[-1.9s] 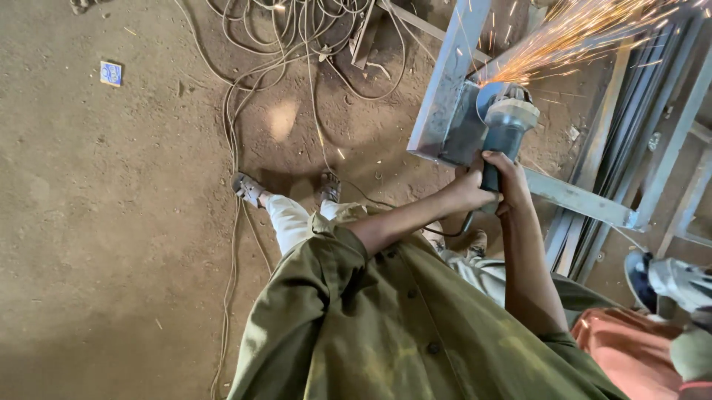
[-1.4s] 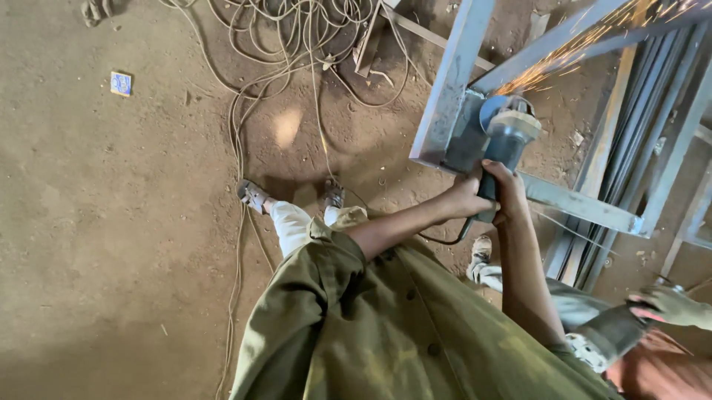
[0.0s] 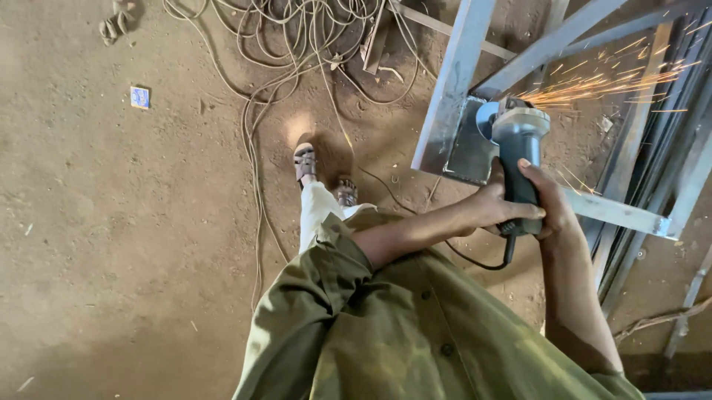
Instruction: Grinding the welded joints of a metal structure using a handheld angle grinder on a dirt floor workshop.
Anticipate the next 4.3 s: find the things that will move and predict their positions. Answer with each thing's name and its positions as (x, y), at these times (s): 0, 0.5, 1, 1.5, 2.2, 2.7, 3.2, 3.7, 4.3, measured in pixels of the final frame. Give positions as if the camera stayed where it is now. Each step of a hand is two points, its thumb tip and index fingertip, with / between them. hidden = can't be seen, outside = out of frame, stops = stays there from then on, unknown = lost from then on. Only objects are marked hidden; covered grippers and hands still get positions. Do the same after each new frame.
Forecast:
small angle grinder with blue disc: (518, 149) (516, 142) (494, 177) (486, 162) (494, 141) (504, 129) (504, 132) (516, 142) (527, 127)
left hand: (540, 214)/(532, 192) (539, 200)/(513, 165) (487, 236)/(476, 240) (496, 200)/(472, 217) (512, 181)/(494, 197) (540, 162)/(520, 192) (535, 165)/(512, 185) (534, 183)/(504, 159) (559, 147)/(528, 139)
right hand: (526, 162)/(505, 159) (523, 150)/(498, 155) (477, 197)/(484, 194) (473, 181)/(478, 176) (481, 159)/(487, 155) (507, 148)/(486, 157) (501, 151)/(495, 152) (497, 169)/(517, 156) (524, 160)/(539, 132)

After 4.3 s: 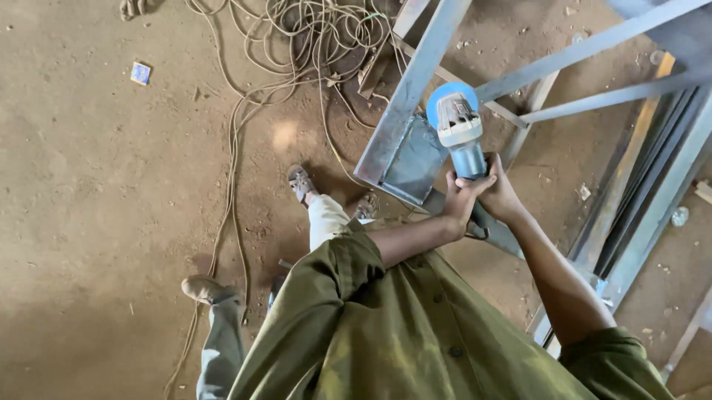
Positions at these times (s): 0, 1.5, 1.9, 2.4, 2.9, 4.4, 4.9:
small angle grinder with blue disc: (466, 152) (458, 163) (454, 180) (444, 170) (445, 160) (434, 158) (430, 155)
left hand: (491, 175)/(469, 166) (494, 172)/(461, 175) (451, 207)/(464, 190) (465, 197)/(451, 185) (467, 193)/(444, 190) (454, 190)/(451, 190) (445, 188)/(448, 191)
right hand: (458, 182)/(478, 160) (459, 190)/(467, 175) (454, 208)/(460, 193) (435, 195)/(449, 189) (437, 182)/(452, 178) (426, 179)/(448, 177) (424, 175)/(445, 174)

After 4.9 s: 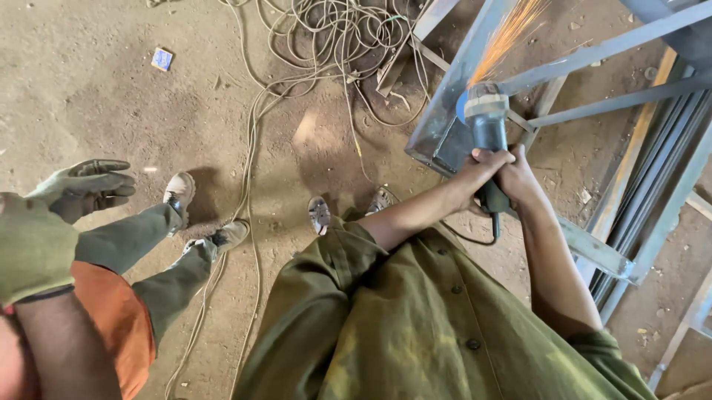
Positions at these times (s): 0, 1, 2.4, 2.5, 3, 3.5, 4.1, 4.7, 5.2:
small angle grinder with blue disc: (488, 130) (490, 138) (564, 101) (574, 102) (554, 111) (595, 100) (540, 163) (537, 169) (535, 171)
left hand: (511, 157)/(504, 166) (518, 165)/(502, 171) (583, 129)/(568, 131) (592, 130)/(577, 128) (577, 135)/(548, 134) (614, 125)/(570, 127) (567, 188)/(526, 183) (559, 198)/(528, 188) (557, 199)/(517, 191)
right hand: (481, 149)/(496, 151) (482, 157)/(500, 158) (548, 122)/(553, 120) (559, 118)/(563, 117) (550, 133)/(549, 120) (577, 128)/(570, 121) (540, 184)/(532, 167) (534, 194)/(537, 178) (533, 196)/(529, 178)

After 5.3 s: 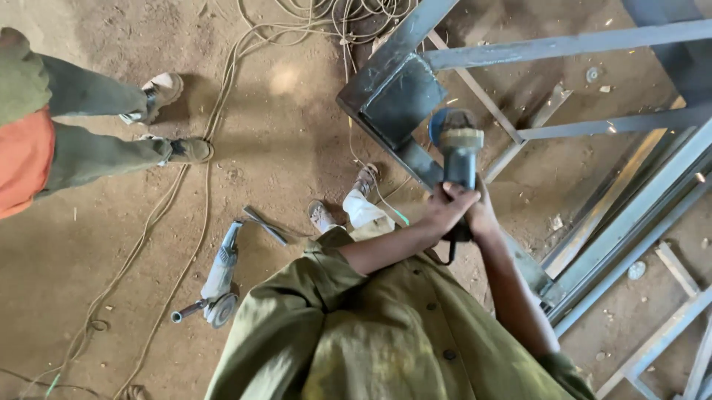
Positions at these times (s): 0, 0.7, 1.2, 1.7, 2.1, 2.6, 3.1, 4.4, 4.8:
small angle grinder with blue disc: (459, 161) (461, 150) (437, 157) (426, 140) (405, 145) (426, 159) (419, 159) (459, 228) (421, 188)
left hand: (482, 198)/(457, 186) (473, 184)/(453, 174) (460, 186)/(439, 176) (441, 171)/(429, 161) (421, 176)/(409, 170) (435, 193)/(426, 188) (431, 191)/(415, 182) (461, 258)/(445, 243) (434, 221)/(433, 217)
right hand: (450, 187)/(455, 174) (453, 176)/(459, 157) (429, 183)/(436, 158) (414, 165)/(426, 151) (399, 170)/(407, 164) (420, 184)/(425, 175) (412, 184)/(421, 170) (439, 239)/(450, 222) (416, 209)/(420, 193)

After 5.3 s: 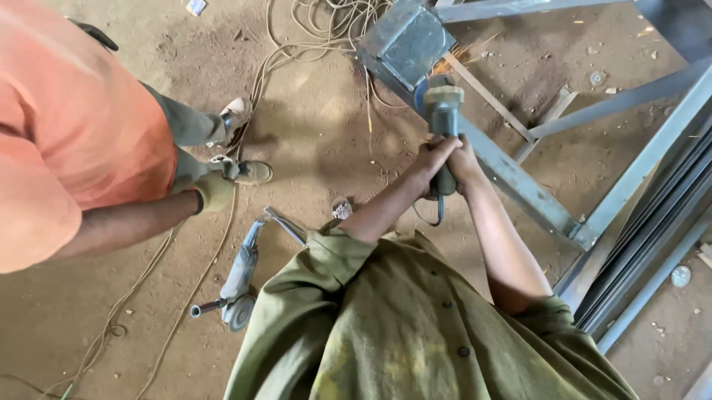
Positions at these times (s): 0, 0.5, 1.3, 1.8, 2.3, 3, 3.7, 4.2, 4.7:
small angle grinder with blue disc: (443, 118) (439, 123) (438, 128) (431, 127) (418, 105) (414, 103) (434, 135) (435, 132) (473, 181)
left hand: (458, 136)/(457, 140) (453, 144)/(439, 152) (457, 159)/(427, 159) (443, 157)/(416, 155) (426, 130)/(414, 135) (424, 130)/(411, 131) (445, 167)/(419, 158) (446, 161)/(423, 157) (475, 202)/(473, 204)
right hand: (442, 138)/(446, 135) (413, 152)/(415, 147) (424, 139)/(433, 134) (415, 138)/(428, 127) (409, 126)/(420, 121) (402, 120)/(418, 116) (417, 150)/(429, 148) (422, 145)/(433, 144) (458, 216)/(471, 201)

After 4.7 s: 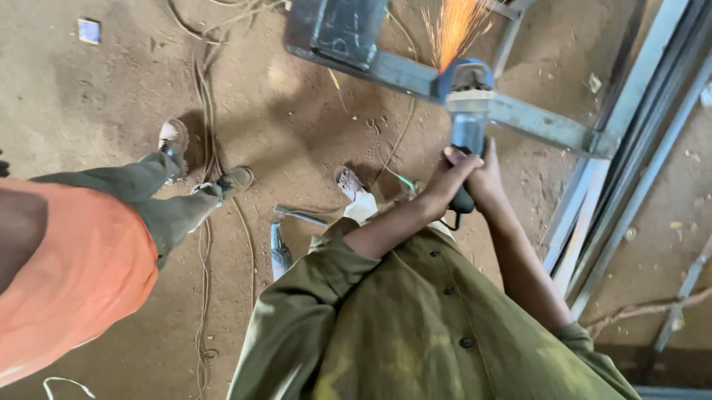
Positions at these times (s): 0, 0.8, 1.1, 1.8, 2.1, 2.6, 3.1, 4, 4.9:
small angle grinder with blue disc: (467, 126) (556, 184) (619, 193) (619, 181) (617, 176) (613, 169) (618, 178) (614, 177) (616, 185)
left hand: (478, 160)/(476, 156) (561, 217)/(552, 213) (617, 227)/(615, 227) (642, 214)/(627, 215) (632, 206)/(622, 203) (636, 200)/(626, 197) (642, 202)/(649, 207) (643, 205)/(620, 200) (633, 222)/(611, 218)
right hand: (463, 161)/(472, 144) (542, 206)/(553, 193) (604, 223)/(624, 207) (610, 206)/(624, 201) (603, 200)/(623, 194) (601, 193)/(618, 184) (605, 200)/(634, 195) (608, 203)/(618, 192) (601, 211)/(625, 199)

